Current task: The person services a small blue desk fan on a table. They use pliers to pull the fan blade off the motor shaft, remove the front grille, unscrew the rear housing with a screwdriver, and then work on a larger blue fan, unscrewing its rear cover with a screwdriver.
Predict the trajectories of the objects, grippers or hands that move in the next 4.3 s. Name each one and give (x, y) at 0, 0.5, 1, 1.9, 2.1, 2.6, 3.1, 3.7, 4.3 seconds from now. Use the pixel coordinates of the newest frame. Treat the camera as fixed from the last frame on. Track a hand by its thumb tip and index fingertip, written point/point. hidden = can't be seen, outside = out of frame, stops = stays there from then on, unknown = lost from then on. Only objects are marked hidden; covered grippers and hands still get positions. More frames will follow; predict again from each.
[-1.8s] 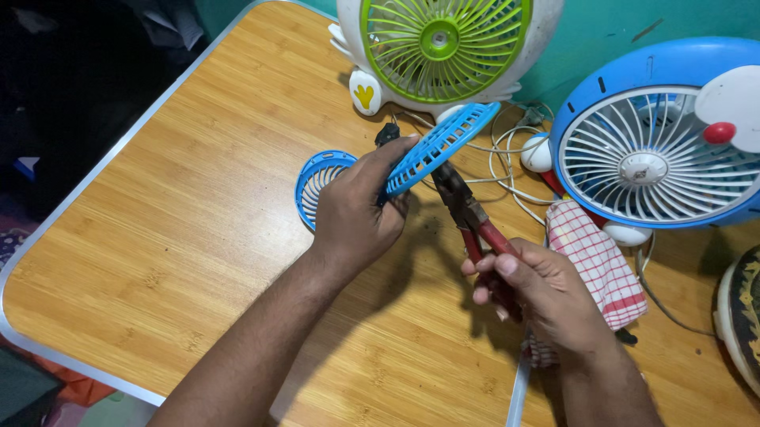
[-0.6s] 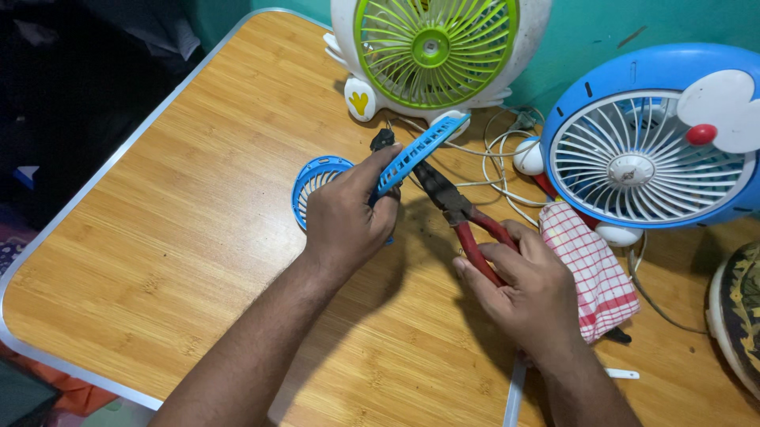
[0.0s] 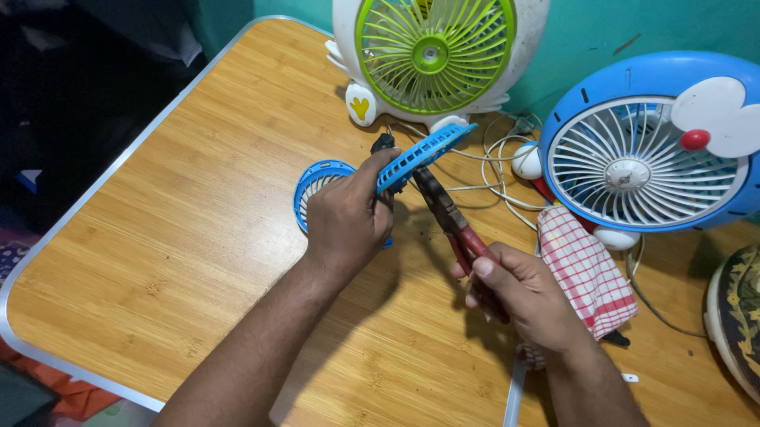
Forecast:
red-handled pliers: (461, 237) (380, 173) (369, 120) (404, 88) (386, 45) (382, 24) (393, 49) (394, 45) (383, 87)
small blue fan rear housing with motor and red circuit board: (420, 158) (321, 75) (326, 54) (365, 35) outside outside outside outside outside
left hand: (378, 184)/(394, 144) (286, 106)/(292, 80) (296, 87)/(302, 55) (327, 78)/(337, 27) (316, 41)/outside (313, 38)/outside (316, 39)/outside (302, 14)/outside outside
right hand: (484, 257)/(465, 269) (438, 210)/(408, 221) (386, 207)/(407, 184) (407, 177)/(434, 166) (394, 160)/(425, 157) (400, 145)/(416, 143) (406, 160)/(415, 168) (406, 162)/(421, 154) (401, 196)/(425, 193)

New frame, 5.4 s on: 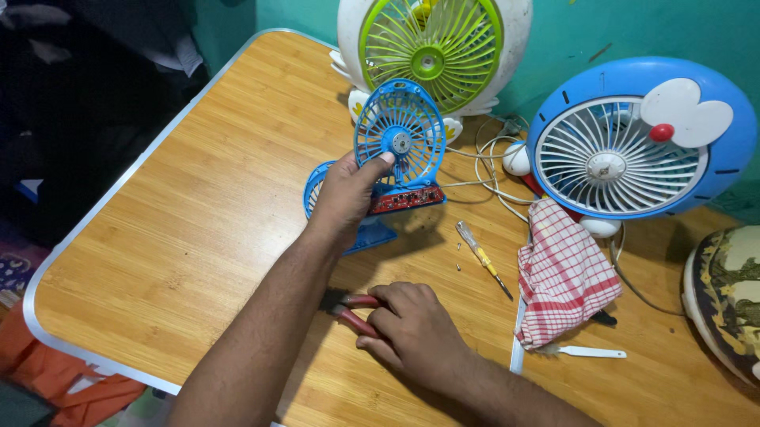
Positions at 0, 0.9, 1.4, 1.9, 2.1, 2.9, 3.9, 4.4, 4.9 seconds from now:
red-handled pliers: (355, 311) (283, 274) stops
small blue fan rear housing with motor and red circuit board: (399, 142) (440, 170) (458, 178) (448, 175) (460, 177) (433, 167) (331, 100) (320, 113) (352, 147)
translucent fan blade: (339, 196) (339, 196) (339, 196) (339, 196) (339, 196) (339, 196) (342, 183) (404, 143) (383, 135)
left hand: (388, 158)/(397, 154) (422, 207)/(427, 160) (433, 225)/(437, 161) (438, 219)/(434, 162) (440, 225)/(438, 164) (408, 187)/(412, 165) (307, 120)/(322, 109) (314, 131)/(320, 119) (328, 154)/(348, 152)
right hand: (358, 349)/(374, 326) (444, 191)/(457, 185) (459, 187)/(469, 195) (452, 187)/(468, 185) (449, 193)/(471, 195) (458, 182)/(456, 190) (373, 209)/(369, 205) (432, 170)/(433, 139) (410, 174)/(432, 148)

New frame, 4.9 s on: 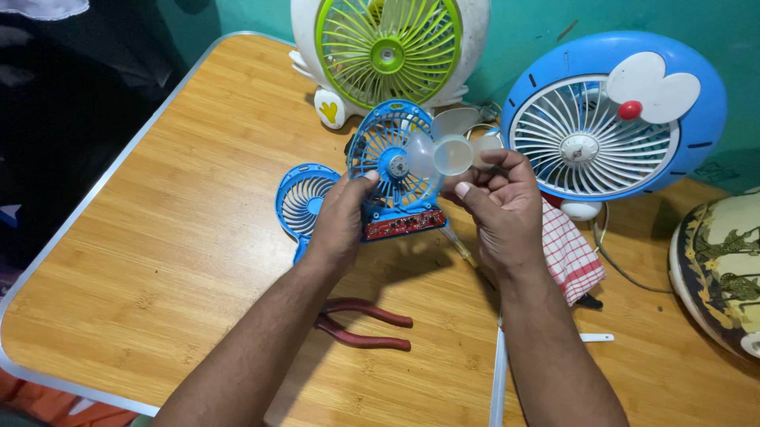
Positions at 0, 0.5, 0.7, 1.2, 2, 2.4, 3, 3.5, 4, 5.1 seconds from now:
small blue fan rear housing with motor and red circuit board: (395, 164) (406, 175) (408, 173) (412, 177) (410, 187) (413, 185) (412, 187) (409, 188) (402, 173) (408, 175)
translucent fan blade: (452, 155) (413, 181) (412, 177) (411, 180) (409, 196) (411, 195) (410, 194) (408, 194) (402, 179) (408, 183)
left hand: (370, 174)/(389, 168) (362, 164)/(398, 173) (368, 168)/(403, 175) (384, 180)/(410, 181) (377, 183)/(408, 192) (379, 182)/(410, 188) (383, 184)/(409, 190) (369, 178)/(404, 188) (353, 166)/(395, 171) (360, 166)/(403, 177)
right hand: (464, 190)/(485, 159) (435, 203)/(435, 205) (429, 208)/(430, 202) (429, 211)/(444, 167) (406, 219)/(427, 179) (407, 219)/(429, 180) (408, 218)/(428, 178) (400, 222)/(439, 170) (416, 227)/(459, 248) (424, 216)/(424, 193)

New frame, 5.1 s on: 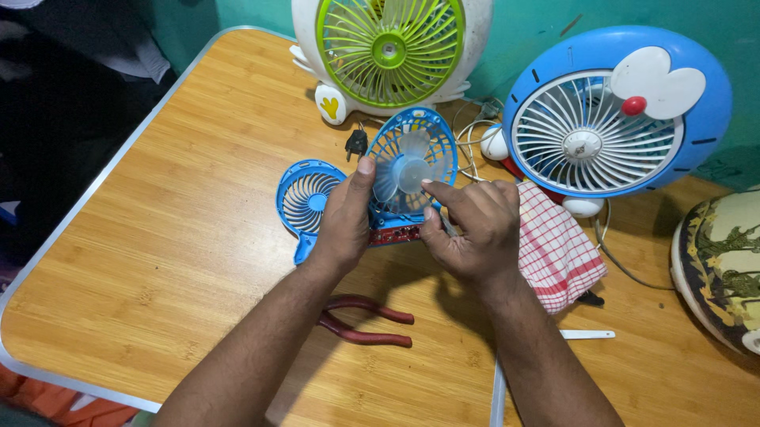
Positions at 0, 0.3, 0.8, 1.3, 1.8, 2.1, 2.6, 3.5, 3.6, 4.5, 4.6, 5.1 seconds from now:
small blue fan rear housing with motor and red circuit board: (411, 170) (413, 171) (409, 168) (415, 171) (425, 193) (419, 197) (418, 198) (415, 195) (416, 193) (423, 197) (420, 191) (418, 186)
translucent fan blade: (413, 176) (415, 177) (410, 172) (417, 177) (426, 196) (419, 200) (418, 201) (415, 196) (416, 194) (423, 198) (420, 191) (419, 187)
left hand: (362, 160)/(405, 172) (363, 161)/(406, 170) (361, 159)/(401, 168) (370, 165)/(407, 177) (399, 194)/(411, 190) (412, 208)/(407, 192) (410, 204)/(403, 196) (366, 169)/(401, 183) (366, 167)/(402, 183) (373, 167)/(404, 183) (367, 163)/(401, 178) (368, 164)/(401, 170)
right hand: (427, 211)/(428, 187) (431, 208)/(440, 161) (453, 211)/(469, 229) (438, 196)/(457, 184) (429, 199)/(445, 159) (429, 206)/(442, 160) (425, 206)/(444, 159) (457, 211)/(463, 204) (455, 212)/(458, 200) (469, 208)/(470, 187) (459, 201)/(475, 177) (436, 197)/(466, 162)

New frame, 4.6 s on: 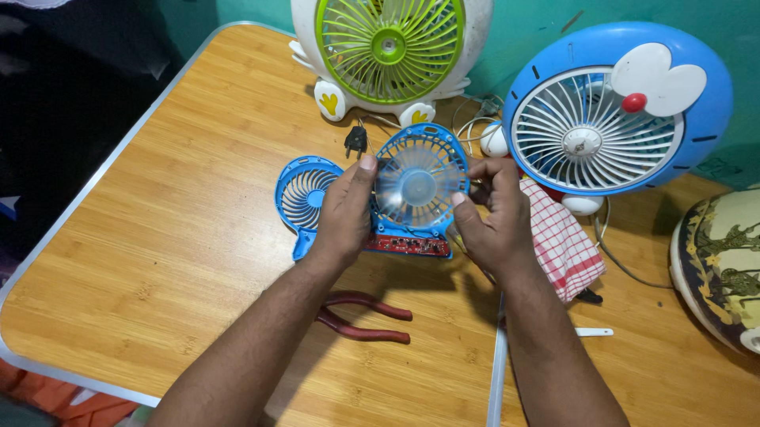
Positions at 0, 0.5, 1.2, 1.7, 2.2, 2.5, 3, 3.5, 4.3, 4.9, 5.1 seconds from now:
small blue fan rear housing with motor and red circuit board: (418, 186) (416, 181) (400, 147) (334, 112) (332, 115) (339, 118) (350, 123) (358, 136) (375, 162) (378, 167) (385, 166)
translucent fan blade: (418, 186) (417, 182) (402, 147) (334, 113) (332, 115) (339, 118) (350, 124) (358, 136) (377, 162) (380, 168) (392, 167)
small blue fan front grille: (313, 199) (313, 199) (313, 199) (313, 199) (327, 222) (338, 233) (355, 232) (434, 175) (441, 156) (446, 157) (458, 152)
left hand: (366, 159)/(399, 174) (366, 159)/(399, 166) (398, 154)/(389, 129) (337, 117)/(329, 107) (323, 106)/(328, 102) (277, 102)/(327, 99) (285, 105)/(333, 102) (299, 117)/(343, 113) (334, 137)/(382, 139) (339, 139)/(387, 142) (340, 138)/(387, 142)
right hand: (457, 196)/(472, 172) (435, 192)/(463, 158) (442, 186)/(468, 135) (391, 221)/(396, 188) (365, 250)/(356, 219) (382, 252)/(378, 228) (386, 265)/(388, 219) (505, 205)/(440, 177) (459, 185)/(461, 149) (463, 184)/(467, 151) (475, 176)/(478, 142)

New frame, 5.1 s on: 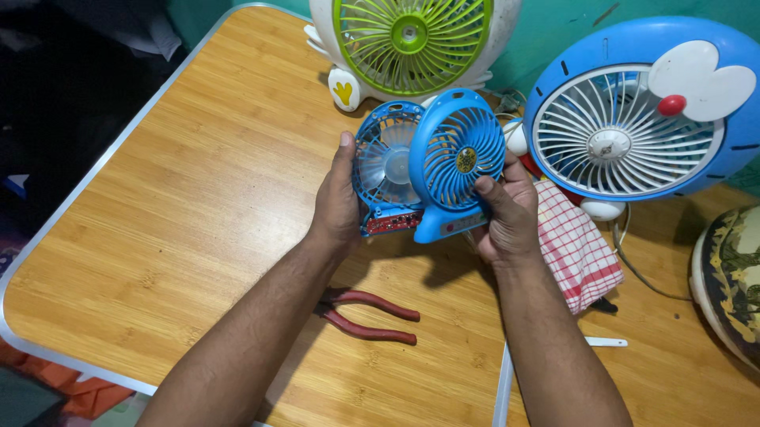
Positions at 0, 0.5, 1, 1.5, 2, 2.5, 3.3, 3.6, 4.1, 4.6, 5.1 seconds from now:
small blue fan rear housing with motor and red circuit board: (389, 164) (386, 163) (402, 175) (405, 175) (408, 174) (406, 170) (407, 168) (404, 169) (437, 153) (450, 152) (456, 145)
small blue fan front grille: (462, 161) (455, 165) (423, 176) (419, 175) (418, 173) (409, 172) (409, 169) (405, 170) (440, 151) (458, 149) (464, 141)
left hand: (344, 134)/(393, 138) (352, 135)/(399, 139) (357, 141)/(396, 146) (359, 143)/(398, 148) (357, 142)/(396, 149) (349, 140)/(394, 146) (352, 140)/(388, 138) (352, 140)/(387, 138) (389, 151)/(408, 153) (411, 177)/(416, 163) (420, 181)/(428, 181)
right hand: (481, 179)/(486, 143) (473, 182)/(485, 149) (441, 195)/(466, 154) (440, 189)/(462, 151) (458, 181)/(463, 148) (437, 193)/(462, 145) (435, 196)/(458, 142) (440, 195)/(455, 141) (472, 172)/(463, 150) (488, 165)/(471, 144) (500, 160)/(474, 145)

